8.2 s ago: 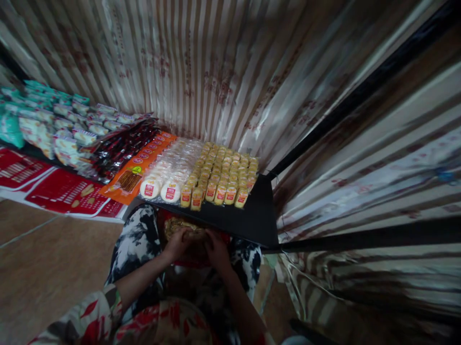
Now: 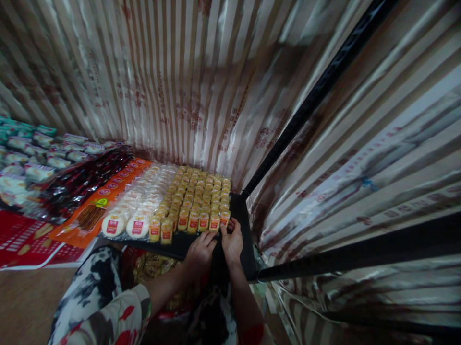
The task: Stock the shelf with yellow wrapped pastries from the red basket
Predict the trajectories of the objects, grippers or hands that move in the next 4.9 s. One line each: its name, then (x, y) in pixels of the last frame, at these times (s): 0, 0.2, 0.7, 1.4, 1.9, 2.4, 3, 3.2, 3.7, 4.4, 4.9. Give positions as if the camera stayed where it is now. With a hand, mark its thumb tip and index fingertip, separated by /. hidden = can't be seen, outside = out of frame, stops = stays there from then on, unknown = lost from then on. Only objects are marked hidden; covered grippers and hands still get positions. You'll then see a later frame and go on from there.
yellow wrapped pastry with red label: hidden hidden hidden hidden hidden hidden (169, 276) (176, 278) (182, 274) (199, 262) (208, 255)
left hand: (210, 250)/(217, 243) (210, 252)/(218, 242) (210, 251)/(216, 241) (172, 301)/(182, 292) (157, 284)/(162, 279) unknown
right hand: (224, 224)/(230, 218) (227, 224)/(230, 220) (226, 224)/(227, 220) (187, 279)/(183, 277) (165, 289)/(157, 282) (171, 282)/(165, 280) (176, 273)/(175, 268) (184, 278)/(181, 271) (193, 275)/(188, 270) (212, 269)/(207, 262) (215, 265)/(215, 247)

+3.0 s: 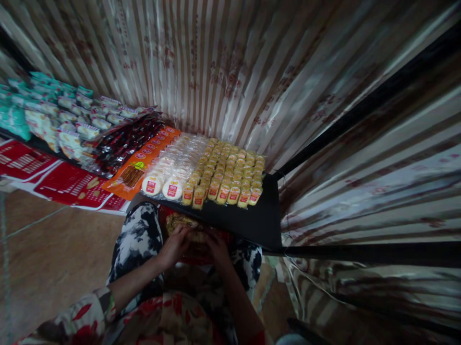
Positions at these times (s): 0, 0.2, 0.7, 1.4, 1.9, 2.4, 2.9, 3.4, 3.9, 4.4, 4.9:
yellow wrapped pastry with red label: (197, 236) (204, 239) (211, 237) (229, 231) (240, 226) (277, 182) (269, 170) stops
left hand: (185, 241)/(195, 231) (189, 243)/(199, 231) (202, 240)/(207, 232) (226, 229)/(224, 234) (245, 223)/(244, 224) (277, 180)/(288, 173) (273, 175)/(273, 172) (269, 176)/(270, 174) (275, 180)/(280, 175) (241, 243)/(253, 243) (180, 245)/(181, 239)
right hand: (206, 235)/(204, 231) (214, 240)/(210, 234) (226, 239)/(219, 234) (246, 238)/(239, 231) (250, 235)/(251, 220) (291, 186)/(289, 182) (278, 172)/(279, 172) (271, 175)/(271, 172) (270, 175)/(271, 173) (274, 202)/(273, 198) (191, 246)/(185, 242)

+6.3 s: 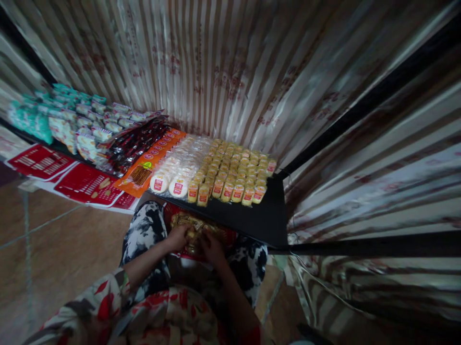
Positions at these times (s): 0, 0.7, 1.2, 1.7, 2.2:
yellow wrapped pastry with red label: (194, 237) (223, 227) (238, 229) (242, 227) (267, 212)
left hand: (188, 239)/(194, 232) (214, 226)/(215, 222) (226, 230)/(232, 225) (227, 226)/(238, 227) (261, 204)/(272, 207)
right hand: (202, 239)/(200, 231) (239, 236)/(236, 225) (258, 234)/(251, 227) (256, 235)/(254, 220) (271, 213)/(269, 207)

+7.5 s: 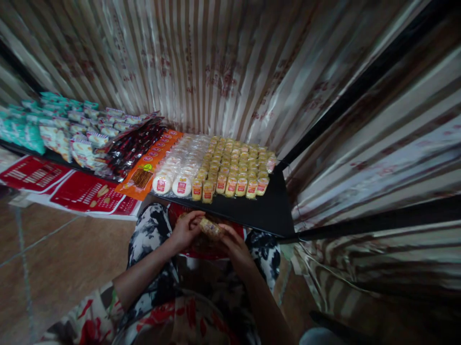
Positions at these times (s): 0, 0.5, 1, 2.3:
yellow wrapped pastry with red label: (210, 228) (228, 226) (235, 227) (267, 207)
left hand: (203, 227)/(206, 215) (214, 224)/(221, 218) (226, 226)/(223, 223) (270, 205)/(268, 207)
right hand: (221, 232)/(220, 226) (241, 227)/(232, 226) (249, 230)/(242, 225) (272, 213)/(270, 205)

